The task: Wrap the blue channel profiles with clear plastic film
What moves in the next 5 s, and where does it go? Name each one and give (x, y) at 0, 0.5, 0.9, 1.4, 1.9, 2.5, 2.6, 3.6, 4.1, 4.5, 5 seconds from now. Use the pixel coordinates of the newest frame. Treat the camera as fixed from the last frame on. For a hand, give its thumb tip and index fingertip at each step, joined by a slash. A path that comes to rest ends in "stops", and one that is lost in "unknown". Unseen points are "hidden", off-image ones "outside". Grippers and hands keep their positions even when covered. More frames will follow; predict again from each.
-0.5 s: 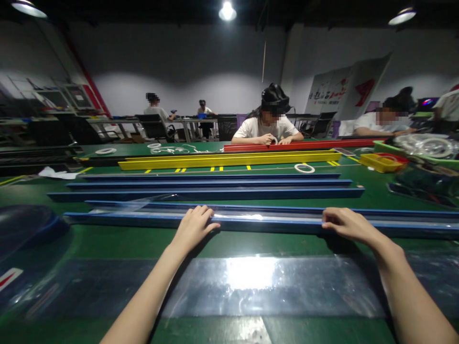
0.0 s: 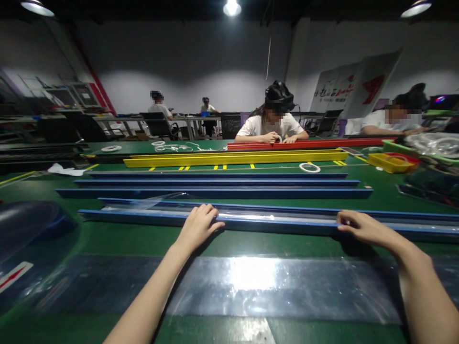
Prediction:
right hand: (336, 225)/(342, 228) (281, 223)/(282, 218) (274, 225)/(275, 224) stops

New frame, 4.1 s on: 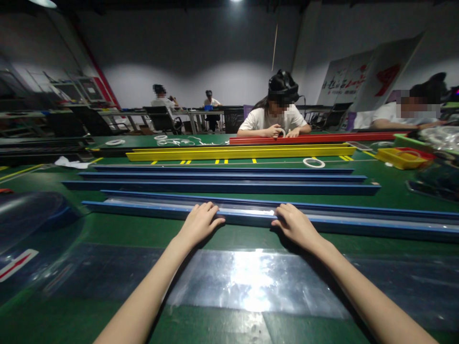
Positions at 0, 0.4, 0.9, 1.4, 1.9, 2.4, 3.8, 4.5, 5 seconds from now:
left hand: (224, 219)/(218, 216) (223, 219)/(217, 215) (223, 218)/(217, 217) (223, 218)/(217, 218) (223, 219)/(217, 216) (223, 219)/(221, 205) (220, 218)/(211, 212) (219, 219)/(207, 215) (218, 217)/(209, 216)

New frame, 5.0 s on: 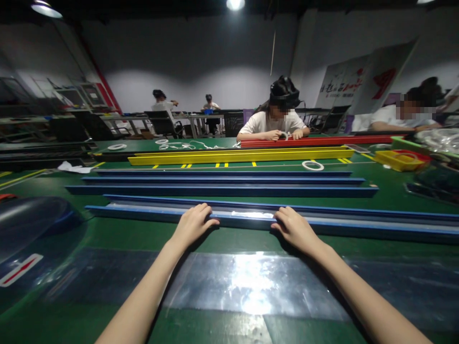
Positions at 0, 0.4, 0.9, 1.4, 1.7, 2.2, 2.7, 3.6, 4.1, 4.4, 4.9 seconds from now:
blue channel profile: (258, 220) (259, 219) (261, 221) (257, 218) (255, 217) (247, 211) (242, 204) (241, 194) (240, 192) (246, 185) (246, 185)
blue channel profile: (223, 188) (223, 188) (223, 188) (223, 188) (223, 188) (223, 188) (223, 188) (223, 188) (223, 188) (223, 188) (228, 174)
clear plastic film strip: (255, 215) (255, 215) (258, 216) (255, 213) (254, 211) (246, 205) (240, 199) (240, 192) stops
left hand: (219, 221)/(210, 219) (218, 219)/(210, 220) (218, 219)/(210, 220) (208, 216)/(203, 218) (199, 214)/(194, 216) (173, 207)/(171, 207) (171, 204)/(170, 203) (177, 196)/(176, 197) (179, 193)/(177, 194) (181, 188)/(178, 179) (236, 171)/(233, 167)
right hand: (273, 224)/(275, 224) (273, 224)/(274, 224) (296, 225)/(292, 218) (305, 223)/(301, 219) (295, 219)/(298, 219) (283, 212)/(282, 209) (293, 206)/(294, 206) (288, 195)/(291, 196) (286, 192)/(287, 193) (273, 178)/(279, 180) (254, 171)/(256, 168)

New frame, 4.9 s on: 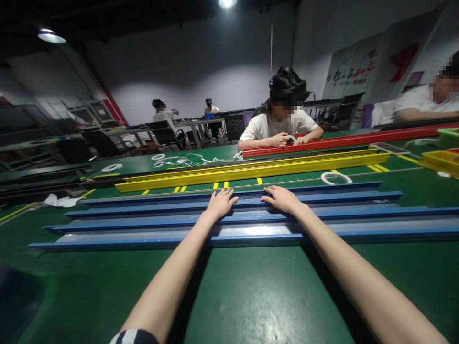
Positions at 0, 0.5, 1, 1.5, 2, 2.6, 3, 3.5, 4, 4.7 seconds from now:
blue channel profile: (228, 204) (230, 203) (230, 200) (231, 186) (243, 228) (280, 269) (310, 281) (331, 293) (316, 288) (239, 274)
left hand: (238, 198)/(235, 190) (242, 197)/(236, 189) (242, 194)/(234, 190) (243, 189)/(232, 177) (268, 233)/(243, 213) (352, 304)/(292, 258) (429, 341)/(333, 273) outside/(348, 278) (385, 324)/(321, 273) (240, 273)/(229, 247)
right hand: (262, 198)/(264, 191) (258, 197)/(263, 190) (255, 196)/(268, 191) (261, 189)/(276, 177) (294, 230)/(304, 203) (376, 284)/(376, 241) (443, 306)/(433, 259) outside/(458, 263) (412, 311)/(407, 265) (266, 290)/(285, 258)

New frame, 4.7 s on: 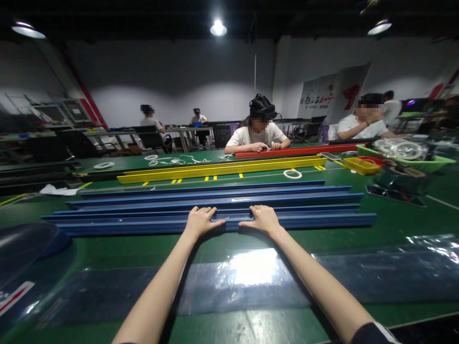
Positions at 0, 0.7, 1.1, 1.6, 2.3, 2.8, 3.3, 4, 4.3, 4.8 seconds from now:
blue channel profile: (224, 223) (212, 222) stops
clear plastic film strip: (244, 277) (244, 277) (244, 277) (244, 277) (244, 264) (243, 250) (234, 229) (227, 215) stops
left hand: (224, 220)/(217, 210) (200, 220)/(197, 209) (208, 221)/(212, 214) (238, 238)/(230, 244) (236, 233)/(231, 242) (231, 235)/(220, 242) unknown
right hand: (239, 224)/(252, 213) (225, 224)/(229, 207) (258, 213)/(255, 211) (269, 228)/(272, 232) (272, 266)/(277, 259) (276, 236)/(276, 239) (284, 218)/(281, 219) (276, 214)/(277, 214) (271, 219)/(275, 218) (266, 223)/(264, 210)

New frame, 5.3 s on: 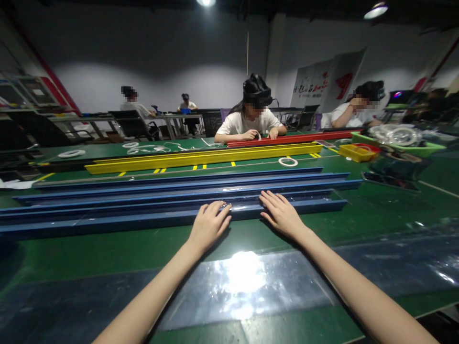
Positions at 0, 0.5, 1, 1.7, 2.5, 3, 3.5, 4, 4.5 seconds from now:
blue channel profile: (199, 215) (200, 214) (198, 215) (178, 217) (175, 216) (178, 216) (184, 212) stops
left hand: (227, 216)/(230, 206) (226, 218)/(229, 210) (228, 216)/(228, 212) (226, 217)/(229, 206) (225, 219)/(230, 208) (226, 216)/(226, 205) (267, 215)/(268, 203) (263, 215)/(263, 204) (264, 216)/(267, 206)
right hand: (262, 213)/(259, 197) (273, 208)/(268, 200) (273, 207)/(268, 204) (249, 209)/(245, 207) (250, 213)/(245, 198) (283, 211)/(281, 198) (273, 216)/(265, 199) (289, 203)/(285, 198) (282, 212)/(276, 206)

